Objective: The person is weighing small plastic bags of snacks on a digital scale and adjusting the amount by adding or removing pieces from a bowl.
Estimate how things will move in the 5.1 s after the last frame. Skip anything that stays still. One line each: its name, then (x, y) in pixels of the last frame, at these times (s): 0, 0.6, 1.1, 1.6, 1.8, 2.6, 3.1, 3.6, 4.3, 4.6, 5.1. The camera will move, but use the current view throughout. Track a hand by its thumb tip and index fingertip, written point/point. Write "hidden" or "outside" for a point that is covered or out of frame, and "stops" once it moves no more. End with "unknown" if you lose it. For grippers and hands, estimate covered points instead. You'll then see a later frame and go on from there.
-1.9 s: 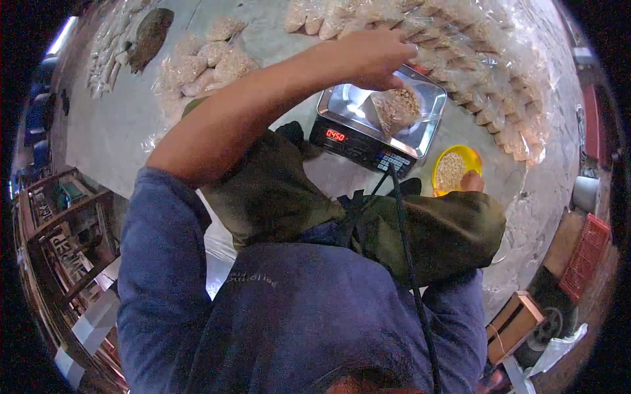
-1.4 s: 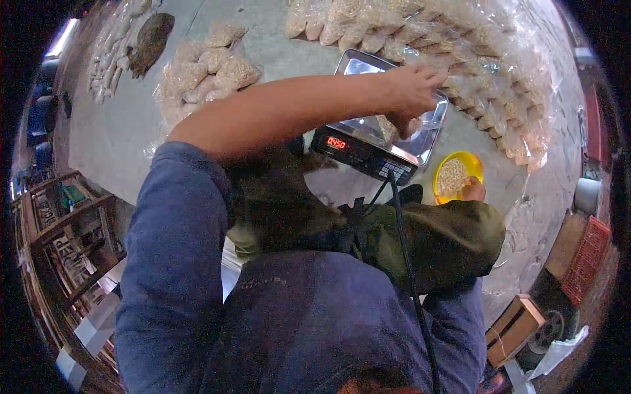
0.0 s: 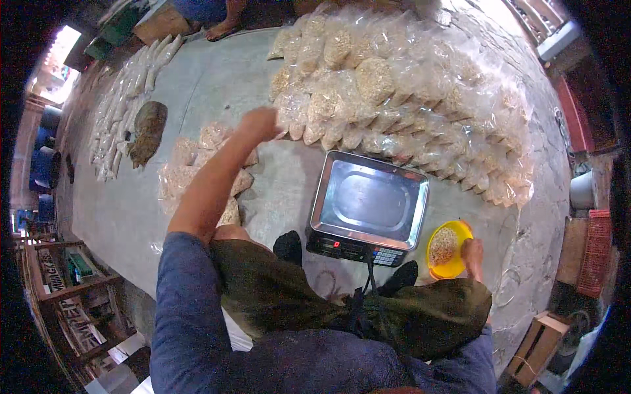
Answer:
clear plastic bag of snacks: hidden (302, 113) (353, 198) (376, 202) (373, 205) (375, 202) (376, 204) (379, 210) (374, 204) stops
left hand: (280, 128)/(271, 116) (322, 88)/(316, 90) (373, 178)/(360, 169) (373, 218)/(360, 218) (377, 202)/(361, 202) (349, 195)/(340, 190) (384, 176)/(367, 167) (374, 211)/(383, 199) (347, 207)/(347, 193) (333, 188)/(323, 181) (321, 192)/(309, 185)
right hand: (464, 245)/(467, 242) (471, 234)/(476, 222) (399, 183)/(397, 165) (406, 212)/(408, 210) (403, 214)/(405, 210) (418, 216)/(417, 214) (412, 233)/(408, 225) (406, 235)/(401, 221) (422, 220)/(414, 212) (421, 205)/(417, 197) (388, 193)/(385, 186)

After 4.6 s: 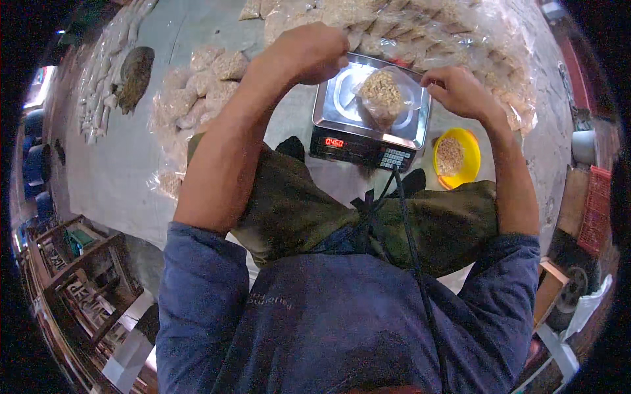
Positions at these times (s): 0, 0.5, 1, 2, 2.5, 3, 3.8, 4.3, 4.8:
left hand: (340, 59)/(329, 55) (328, 57)/(315, 54) (329, 66)/(326, 55) (331, 69)/(329, 53) (262, 68)/(260, 54) (275, 92)/(267, 82) (285, 89)/(275, 78) stops
right hand: (432, 85)/(427, 80) (397, 73)/(393, 69) (384, 101)/(380, 97) (485, 114)/(481, 112) (450, 153)/(450, 152) (432, 109)/(433, 109) (421, 106)/(422, 106) (430, 108)/(431, 106) (466, 144)/(469, 144)

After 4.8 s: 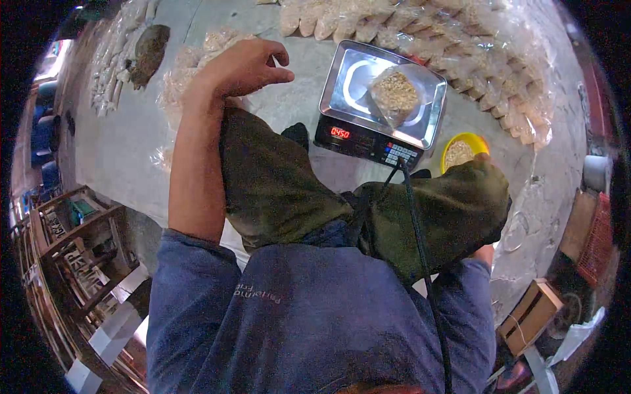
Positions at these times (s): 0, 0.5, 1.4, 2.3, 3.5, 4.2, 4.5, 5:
clear plastic bag of snacks: (393, 97) (393, 97) (403, 112) (203, 137) hidden (180, 156) stops
clear plastic bag of snacks: hidden hidden hidden hidden outside (402, 108) (393, 100) (397, 106)
left hand: (292, 73)/(283, 60) (293, 86)/(286, 72) (424, 106)/(430, 79) (192, 103)/(189, 106) (168, 93)/(169, 86) (414, 70)/(406, 84) (391, 97)/(387, 98) (394, 86)/(388, 97)
right hand: (480, 153)/(483, 153) (482, 66)/(483, 62) (515, 167)/(521, 149) (479, 93)/(479, 84) outside (405, 99)/(415, 98) (394, 105)/(412, 105) (415, 96)/(417, 98)

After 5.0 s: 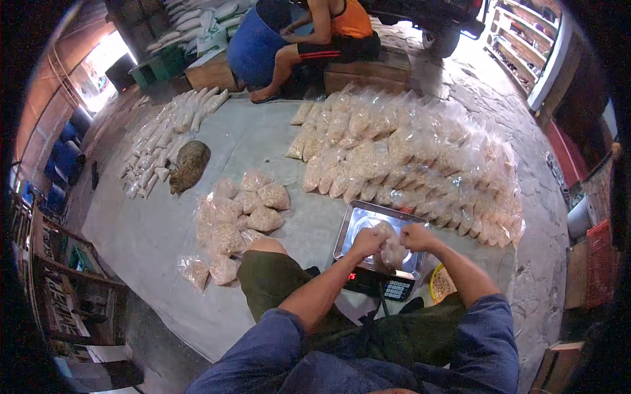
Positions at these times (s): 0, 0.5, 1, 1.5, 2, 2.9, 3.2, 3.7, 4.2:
handful of snack pieces: hidden hidden hidden hidden hidden (394, 244) (404, 238) (418, 226) (450, 224)
left hand: (387, 232)/(383, 241) (380, 230)/(370, 235) (394, 223)/(387, 219) (402, 209)/(378, 199) (367, 208)/(353, 196) (363, 211)/(350, 199) stops
right hand: (402, 237)/(405, 239) (422, 233)/(427, 232) (413, 250)/(411, 246) (423, 238)/(421, 234) (423, 224)/(423, 222) (390, 246)/(388, 234) (403, 241)/(400, 235) (414, 232)/(413, 228) (448, 227)/(445, 222)

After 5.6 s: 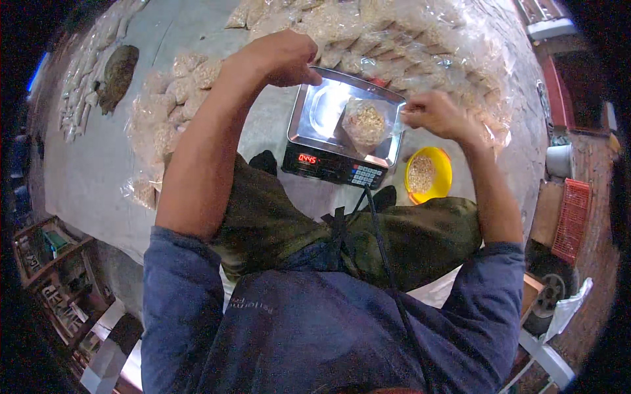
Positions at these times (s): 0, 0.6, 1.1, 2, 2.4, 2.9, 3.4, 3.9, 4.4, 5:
clear plastic bag of snacks: (365, 124) (365, 124) (365, 124) (365, 124) (369, 142) (289, 102) (174, 140) hidden hidden hidden
clear plastic bag of snacks: hidden hidden hidden hidden hidden hidden hidden (388, 12) (377, 107) (364, 115)
left hand: (315, 79)/(307, 58) (318, 83)/(307, 61) (328, 81)/(313, 65) (323, 86)/(307, 70) (383, 140)/(386, 121) (270, 85)/(258, 82) (181, 108)/(172, 102) (263, 102)/(246, 54) (349, 73)/(348, 81) (360, 109)/(354, 118)
right hand: (407, 117)/(411, 115) (421, 108)/(418, 106) (451, 168)/(451, 171) (448, 168)/(446, 167) (446, 173)/(449, 173) (438, 171)/(440, 172) (457, 123)/(458, 112) (407, 3)/(411, 8) (400, 67)/(400, 68) (372, 122)/(379, 123)

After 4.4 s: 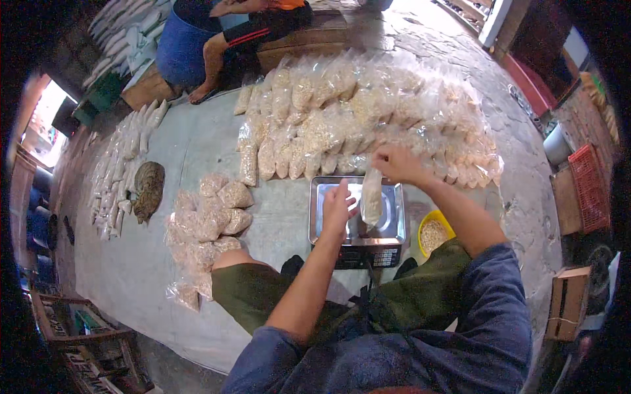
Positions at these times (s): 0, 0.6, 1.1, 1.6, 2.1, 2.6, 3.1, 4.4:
clear plastic bag of snacks: (372, 197) (366, 206) (365, 205) (366, 208) stops
left hand: (341, 178)/(344, 183) (361, 202)/(359, 211) (350, 191)/(343, 204) (353, 197)/(340, 192) (363, 189)/(348, 173) (321, 189)/(300, 180) (317, 192)/(298, 179) (316, 195)/(301, 178)
right hand: (377, 159)/(379, 159) (370, 211)/(378, 210) (386, 198)/(392, 199) (391, 197)/(393, 194) (394, 211)/(395, 208) (393, 194)/(395, 190) (363, 208)/(361, 205) (411, 189)/(407, 188)

